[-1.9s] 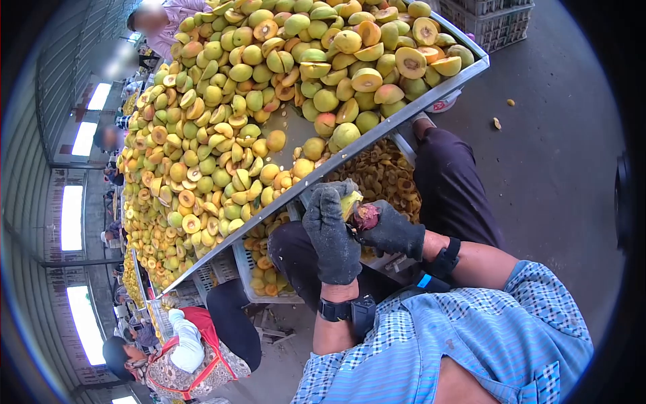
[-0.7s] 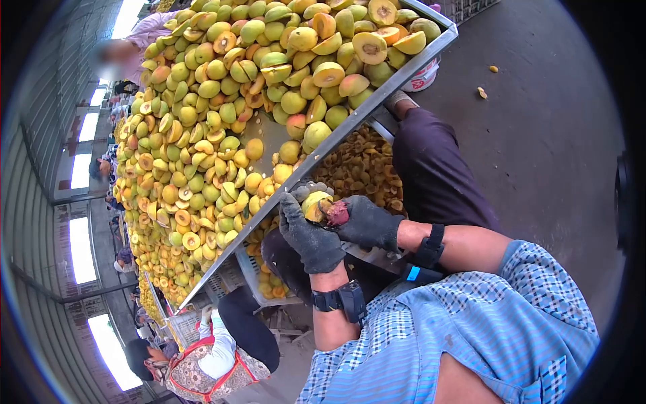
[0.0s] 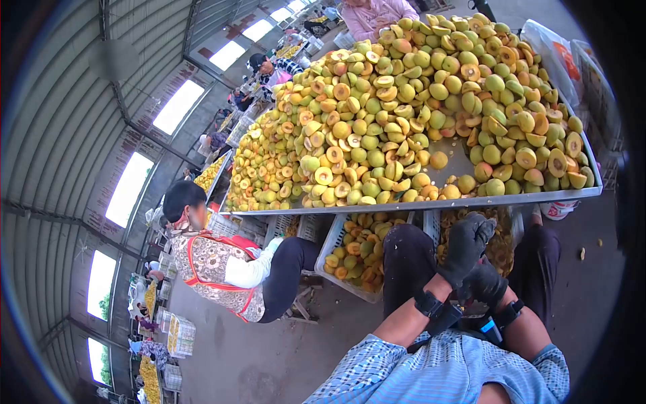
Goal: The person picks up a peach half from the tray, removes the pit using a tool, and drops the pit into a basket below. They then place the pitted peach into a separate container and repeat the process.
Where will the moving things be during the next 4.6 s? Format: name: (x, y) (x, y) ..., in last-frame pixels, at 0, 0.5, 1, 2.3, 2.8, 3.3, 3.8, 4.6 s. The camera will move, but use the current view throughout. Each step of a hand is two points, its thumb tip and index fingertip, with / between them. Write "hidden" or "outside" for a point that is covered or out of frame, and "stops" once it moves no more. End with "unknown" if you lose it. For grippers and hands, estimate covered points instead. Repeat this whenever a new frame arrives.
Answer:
red-handled pitting tool: hidden hidden (484, 260) (475, 248) (484, 231) (490, 228) stops
yellow-green peach half: (492, 155) (492, 155) (492, 155) (489, 134) (460, 202) (472, 216) (474, 218) (494, 210)
left hand: (489, 221)/(486, 226) (496, 221)/(494, 226) (509, 222)/(508, 237) (494, 138)/(493, 122) (448, 188)/(465, 188) (486, 220)/(480, 199) (479, 212)/(481, 202) (495, 196)/(501, 199)
right hand: (458, 275)/(453, 267) (469, 281)/(463, 269) (478, 287)/(478, 282) (472, 255)/(476, 252) (482, 241)/(480, 234) (487, 236)/(488, 231) (483, 239)/(481, 235) (487, 237)/(484, 230)

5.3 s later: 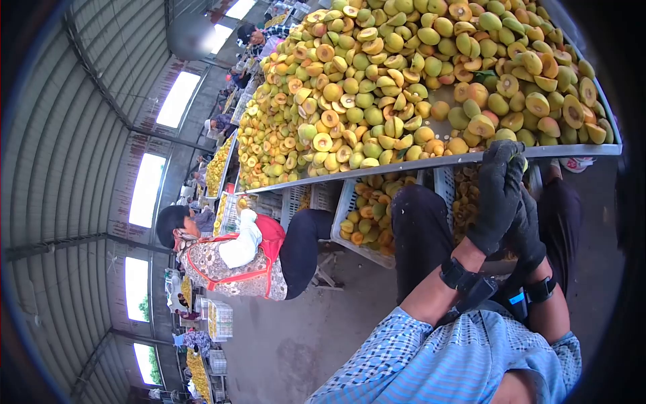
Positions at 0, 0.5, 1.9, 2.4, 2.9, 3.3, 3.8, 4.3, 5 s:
red-handled pitting tool: (505, 192) (505, 191) (494, 239) (470, 239) (484, 244) (531, 237) (492, 221) (493, 227) (480, 232)
yellow-green peach half: (520, 163) (509, 173) (492, 248) (421, 189) hidden hidden hidden hidden hidden
yellow-orange peach half: (481, 126) (481, 126) (481, 126) (481, 126) (481, 126) (485, 123) (478, 194) (477, 203) (467, 205)
left hand: (517, 157)/(520, 155) (490, 139)/(507, 155) (486, 204)/(500, 223) (378, 168)/(406, 172) (395, 138)/(394, 126) (493, 131)/(487, 118) (456, 184)/(478, 172) (486, 215)/(475, 181) (441, 186)/(466, 175)
right hand: (499, 203)/(495, 186) (502, 198)/(491, 192) (481, 242)/(482, 242) (461, 252)/(463, 233) (487, 256)/(485, 251) (522, 251)/(528, 242) (482, 244)/(497, 221) (485, 232)/(487, 231) (472, 253)/(488, 227)

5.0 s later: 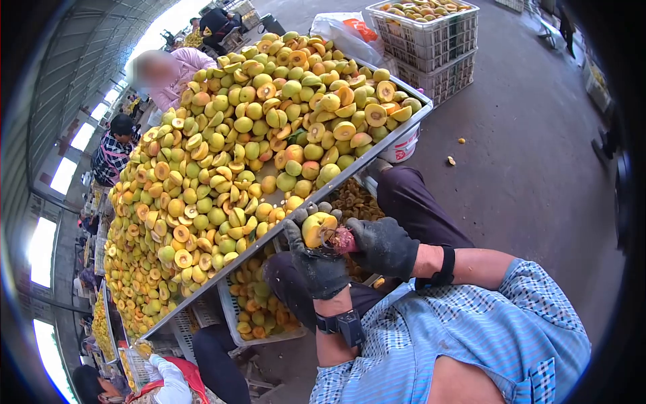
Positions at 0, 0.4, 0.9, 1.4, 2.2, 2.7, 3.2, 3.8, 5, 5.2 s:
red-handled pitting tool: (342, 239) (332, 236) (326, 230) (342, 248) (331, 233) (317, 238) (342, 237) (363, 237) (339, 202) (348, 221)
yellow-orange peach half: (319, 229) (323, 223) (317, 218) (311, 236) (312, 223) (299, 230) (345, 231) hidden hidden hidden
yellow-green peach half: (293, 169) (293, 169) (293, 169) (293, 169) (293, 169) (293, 169) (293, 169) (293, 169) (333, 225) (323, 219)
left hand: (290, 227)/(305, 208) (304, 224)/(321, 210) (301, 232)/(318, 211) (299, 239)/(300, 220) (277, 220)/(302, 208) (259, 224)/(292, 215) (317, 205)/(340, 212) (219, 244)/(222, 239) (321, 221)/(328, 211) (324, 220)/(320, 206)
right hand: (349, 257)/(345, 231) (339, 247)/(328, 215) (329, 244)/(324, 213) (339, 271)/(345, 246) (325, 253)/(320, 237) (319, 257)/(316, 253) (354, 277)/(333, 254) (364, 245)/(366, 245) (339, 224)/(332, 199) (349, 238)/(342, 216)

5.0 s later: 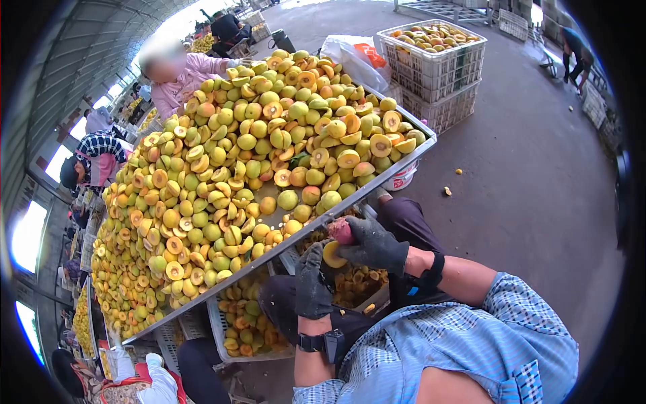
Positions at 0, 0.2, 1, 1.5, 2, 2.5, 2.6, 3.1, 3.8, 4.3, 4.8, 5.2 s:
red-handled pitting tool: (342, 232) (350, 252) (336, 270) (335, 286) (346, 260) (336, 269) (336, 276) (344, 271) (363, 221) (411, 118) (420, 123) hidden
yellow-green peach half: (334, 255) (325, 249) (314, 263) (308, 274) (329, 255) (332, 262) (330, 270) (344, 257) hidden hidden hidden hidden
left hand: (324, 250)/(331, 241) (328, 251)/(324, 236) (315, 258)/(302, 242) (278, 260)/(299, 248) (307, 253)/(327, 244) (317, 247)/(334, 250) (314, 257)/(331, 258) (321, 239)/(343, 249) (215, 250)/(211, 244) (364, 128)/(354, 107) (375, 116)/(365, 106) (375, 127)/(359, 122)
right hand: (341, 254)/(336, 230) (350, 269)/(344, 246) (340, 290)/(338, 261) (334, 301)/(335, 278) (347, 278)/(344, 258) (331, 280)/(324, 279) (331, 288)/(321, 287) (344, 288)/(341, 292) (373, 224)/(368, 226) (410, 127)/(411, 122) (425, 133)/(424, 131) (411, 146)/(410, 145)

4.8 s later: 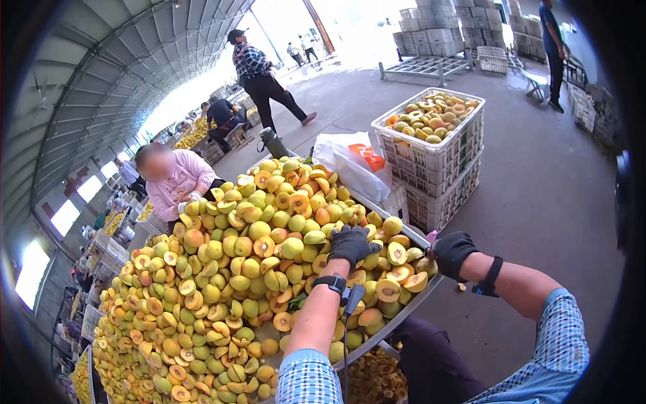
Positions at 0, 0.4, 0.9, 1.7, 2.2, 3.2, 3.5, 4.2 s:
red-handled pitting tool: (431, 249) hidden hidden (364, 282) (372, 283) (313, 291) (367, 246) (378, 294)
left hand: (379, 247)/(367, 232) (380, 262)/(361, 255) (343, 301)/(330, 298) (295, 370)/(270, 358) (299, 360)/(281, 350) stops
right hand: (437, 261)/(436, 257) (422, 280)/(420, 278) (383, 307)/(384, 305) (371, 289)/(372, 285) (388, 289)/(387, 278) (320, 296)/(322, 292) (367, 252)/(369, 247) (389, 296)/(390, 287)

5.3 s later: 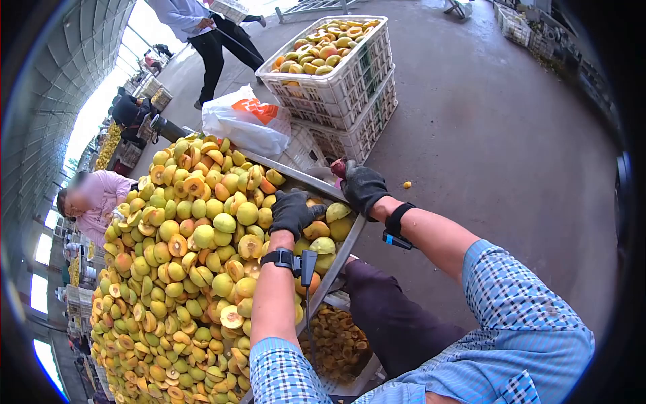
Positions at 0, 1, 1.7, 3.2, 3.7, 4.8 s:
red-handled pitting tool: (339, 169) (339, 168) (339, 169) (292, 374) (296, 391) outside
yellow-green peach half: hidden hidden hidden (270, 386) (278, 393) outside
left hand: (322, 211)/(307, 198) (256, 266)/(234, 252) (317, 238)/(308, 212) (258, 397)/(254, 376) (249, 399)/(261, 383) outside
right hand: (343, 180)/(350, 171) (348, 178)/(350, 171) (346, 174)/(346, 171) (297, 390)/(299, 373) outside/(305, 388) outside

